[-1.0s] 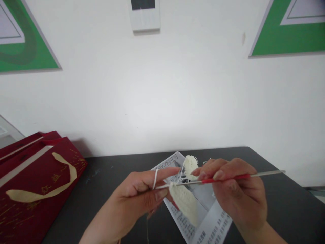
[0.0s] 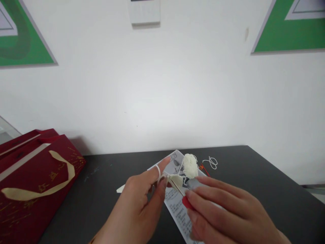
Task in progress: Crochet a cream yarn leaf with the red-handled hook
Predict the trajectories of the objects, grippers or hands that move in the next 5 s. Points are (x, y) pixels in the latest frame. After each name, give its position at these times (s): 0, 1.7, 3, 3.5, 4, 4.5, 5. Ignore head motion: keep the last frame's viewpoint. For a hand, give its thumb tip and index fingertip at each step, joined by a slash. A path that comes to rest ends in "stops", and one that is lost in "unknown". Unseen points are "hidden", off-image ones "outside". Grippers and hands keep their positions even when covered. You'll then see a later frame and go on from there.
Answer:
red-handled crochet hook: (192, 207) (192, 191) hidden hidden (234, 186) (206, 164) (199, 165)
cream crocheted leaf: (176, 182) (182, 164) (180, 170) (185, 210) (188, 215) (178, 186) (181, 184)
left hand: (169, 180)/(177, 159) (162, 173)/(139, 145) (165, 177)/(158, 145) (173, 204)/(176, 209) (174, 206)/(184, 195) (177, 185)/(173, 153) (175, 179)/(173, 178)
right hand: (200, 226)/(187, 224) (201, 213)/(192, 198) unknown

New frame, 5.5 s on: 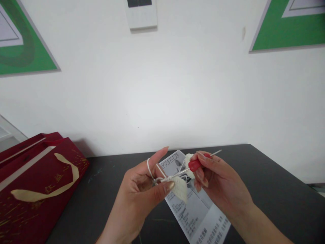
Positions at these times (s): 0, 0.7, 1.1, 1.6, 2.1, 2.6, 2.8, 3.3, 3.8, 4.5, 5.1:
red-handled crochet hook: (199, 162) (206, 163) (213, 165) (207, 167) (191, 163) (194, 164) (197, 166) (204, 171) (206, 184) (210, 177) (217, 186)
cream crocheted leaf: (180, 188) (180, 200) (180, 200) (180, 202) (171, 182) (178, 180) (181, 181) (180, 168) (181, 188) (172, 206) (167, 234)
left hand: (174, 180)/(167, 150) (175, 184)/(172, 154) (175, 185)/(173, 154) (172, 186)/(174, 156) (167, 177)/(167, 151) (174, 173)/(168, 145) (171, 174)/(169, 150) (174, 166)/(161, 144) (169, 181)/(167, 151) (163, 195)/(164, 163) (159, 226)/(171, 181)
right hand: (197, 153)/(192, 162) (204, 155)/(201, 164) (208, 158)/(204, 166) (204, 158)/(200, 166) (189, 154)/(184, 163) (193, 156)/(186, 163) (195, 157)/(188, 165) (196, 170)/(190, 165) (200, 186)/(191, 182) (211, 180)/(201, 179) (221, 192)/(208, 192)

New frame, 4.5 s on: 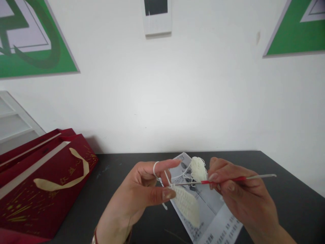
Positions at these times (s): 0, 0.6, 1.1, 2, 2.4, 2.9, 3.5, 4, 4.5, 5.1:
red-handled crochet hook: (223, 180) (231, 189) (225, 181) (204, 170) (204, 166) (206, 167) (208, 166) (214, 169) (217, 170) (243, 190)
cream crocheted leaf: (186, 205) (182, 230) (187, 238) (194, 191) (192, 189) (194, 191) (195, 194) (193, 188) (197, 198) (193, 194)
left hand: (177, 193)/(177, 164) (174, 222)/(184, 181) (187, 232)/(192, 202) (192, 180)/(189, 157) (189, 182)/(188, 161) (194, 182)/(190, 159) (193, 186)/(189, 160) (189, 180)/(183, 155) (195, 188)/(191, 163) (190, 184)/(191, 166)
right hand: (225, 183)/(215, 181) (236, 195)/(222, 194) (228, 177)/(221, 185) (204, 164)/(197, 168) (203, 159)/(198, 165) (205, 159)/(199, 165) (208, 158)/(203, 164) (214, 166)/(208, 167) (217, 163)/(212, 169) (236, 193)/(225, 187)

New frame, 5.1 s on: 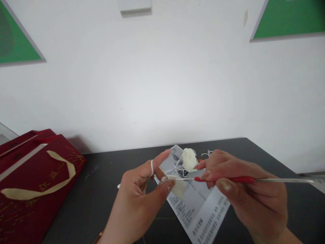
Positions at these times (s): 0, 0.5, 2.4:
red-handled crochet hook: (224, 180) (199, 202) hidden
cream crocheted leaf: (177, 188) (174, 176) (178, 185)
left hand: (175, 178)/(175, 159) (168, 171)/(167, 149) (173, 179)/(170, 150)
right hand: (218, 182)/(206, 178) (201, 211)/(193, 207) unknown

